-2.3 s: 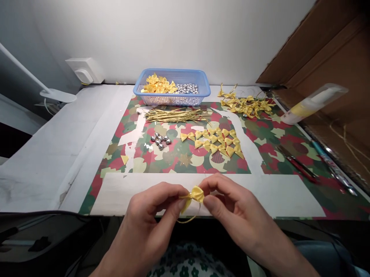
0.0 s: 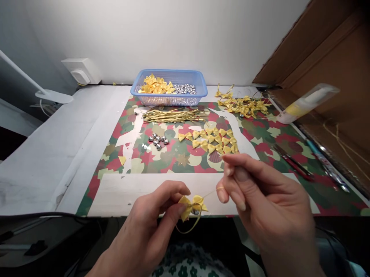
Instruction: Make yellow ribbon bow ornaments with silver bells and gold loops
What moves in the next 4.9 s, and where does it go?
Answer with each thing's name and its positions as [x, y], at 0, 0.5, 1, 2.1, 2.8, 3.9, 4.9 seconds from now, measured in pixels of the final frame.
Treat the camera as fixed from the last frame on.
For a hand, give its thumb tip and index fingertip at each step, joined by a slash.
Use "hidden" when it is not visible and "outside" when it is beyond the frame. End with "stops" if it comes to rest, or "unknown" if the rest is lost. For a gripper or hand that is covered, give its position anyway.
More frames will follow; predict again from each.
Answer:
yellow ribbon bow with silver bell and gold loop: [193, 207] [203, 197] [198, 211] [194, 201] [192, 199] [197, 211] [194, 208]
sewing needle with yellow thread: [223, 174] hidden hidden hidden [206, 178] hidden [205, 188]
left hand: [183, 200]/[190, 205] [191, 198]/[198, 226] [188, 187]/[190, 219] [187, 204]/[195, 201] [176, 209]/[186, 217] [176, 212]/[194, 208] [179, 217]/[195, 210]
right hand: [231, 165]/[225, 156] [198, 232]/[178, 228] unknown

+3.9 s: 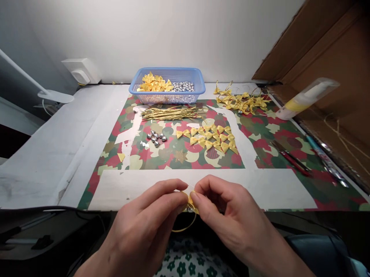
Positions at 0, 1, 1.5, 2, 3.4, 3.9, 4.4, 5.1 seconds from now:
yellow ribbon bow with silver bell and gold loop: [191, 204] [188, 200] [184, 197] [183, 194] [193, 186] [194, 186] [195, 186] [195, 195]
sewing needle with yellow thread: hidden [198, 182] [192, 182] [187, 183] [193, 163] [200, 168] [205, 172] [201, 171]
left hand: [171, 205]/[188, 201] [173, 209]/[188, 202] [171, 204]/[186, 197] [174, 200]/[186, 197] [177, 177]/[185, 178] [198, 176]/[195, 180] [187, 185]/[198, 186] [195, 193]/[196, 189]
right hand: [194, 191]/[195, 208] [206, 205]/[188, 203] [196, 206]/[183, 198] [195, 203]/[183, 192] [196, 159]/[186, 155] [206, 194]/[203, 207] [210, 177]/[205, 176] [200, 182]/[201, 188]

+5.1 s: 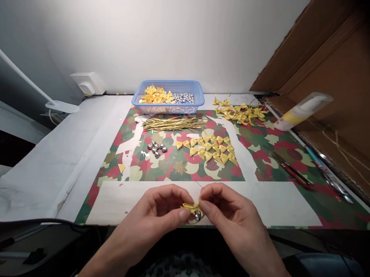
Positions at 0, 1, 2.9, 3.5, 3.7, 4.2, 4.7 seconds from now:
yellow ribbon bow with silver bell and gold loop: [194, 211] [191, 214] [194, 209] [190, 218] [190, 218] [186, 211] [187, 207]
left hand: [194, 209]/[195, 205] [196, 219]/[195, 211] [195, 224]/[194, 230] [191, 214]/[187, 229] [189, 212]/[188, 224] [187, 208]/[186, 222] [189, 206]/[193, 216]
right hand: [199, 198]/[200, 203] [193, 207]/[200, 205] [187, 266]/[173, 276] [207, 212]/[195, 219] [207, 211]/[197, 223] [201, 211]/[195, 223] [198, 211]/[182, 208]

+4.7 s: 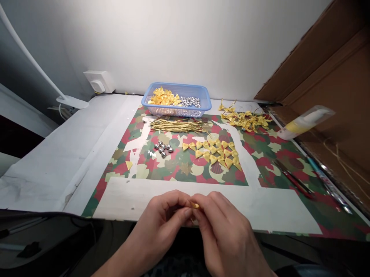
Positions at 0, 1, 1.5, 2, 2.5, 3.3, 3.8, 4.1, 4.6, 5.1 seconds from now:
yellow ribbon bow with silver bell and gold loop: [195, 206] [198, 204] [206, 214] hidden hidden [203, 213] [204, 208] [202, 207] [202, 208] [202, 211]
left hand: [197, 205]/[201, 215] [192, 201]/[193, 214] unknown
right hand: [205, 211]/[190, 207] [209, 187]/[209, 196] [220, 193]/[212, 196] [225, 202]/[222, 205] [256, 187]/[251, 191] [211, 206]/[206, 218] [214, 199]/[209, 213] [213, 196]/[210, 214] [212, 196]/[209, 214] [216, 201]/[205, 211]

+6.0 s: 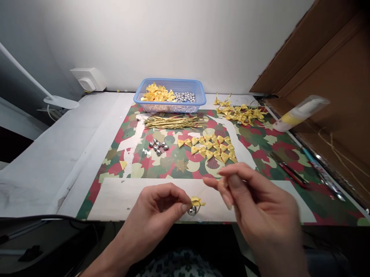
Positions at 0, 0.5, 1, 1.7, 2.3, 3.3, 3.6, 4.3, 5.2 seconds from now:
yellow ribbon bow with silver bell and gold loop: [195, 205] [195, 209] [205, 217] [236, 231] [242, 226] [219, 206] [218, 199] [214, 208] [211, 201]
sewing needle with yellow thread: [224, 182] [228, 185] [233, 179] [259, 177] [267, 177] hidden hidden hidden hidden
red-handled thread snips: [289, 169] [289, 169] [289, 169] [289, 169] [289, 169] [289, 169] [284, 157] [226, 206] [226, 200]
left hand: [192, 202]/[193, 207] [194, 206]/[193, 209] [207, 215]/[210, 221] [243, 199]/[252, 231] [248, 228]/[262, 225] [228, 196]/[225, 189] [225, 194]/[227, 186] [219, 203]/[221, 190] [216, 197]/[216, 183]
right hand: [229, 173]/[219, 174] [237, 178]/[228, 179] [237, 171]/[226, 171] [265, 170]/[255, 171] [275, 169]/[268, 168] [283, 164]/[280, 157] [297, 165]/[285, 164] [233, 207]/[226, 220] [227, 195]/[226, 217]

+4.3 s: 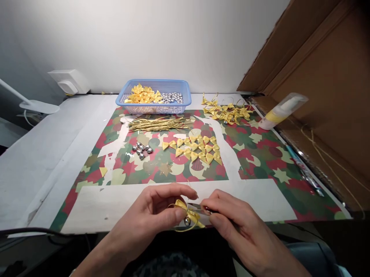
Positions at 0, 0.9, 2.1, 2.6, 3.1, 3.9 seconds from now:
yellow ribbon bow with silver bell and gold loop: [188, 215] [188, 207] hidden [165, 175] [163, 172] [159, 167]
sewing needle with yellow thread: hidden hidden [205, 192] [246, 198] [235, 189] [200, 197]
red-handled thread snips: [203, 210] [204, 205] [248, 173] stops
left hand: [191, 210]/[196, 195] [190, 203]/[193, 187] unknown
right hand: [209, 212]/[204, 225] [203, 200]/[203, 222] [210, 192]/[203, 194] [248, 191]/[242, 190] [240, 183]/[236, 177] [209, 195]/[198, 192]

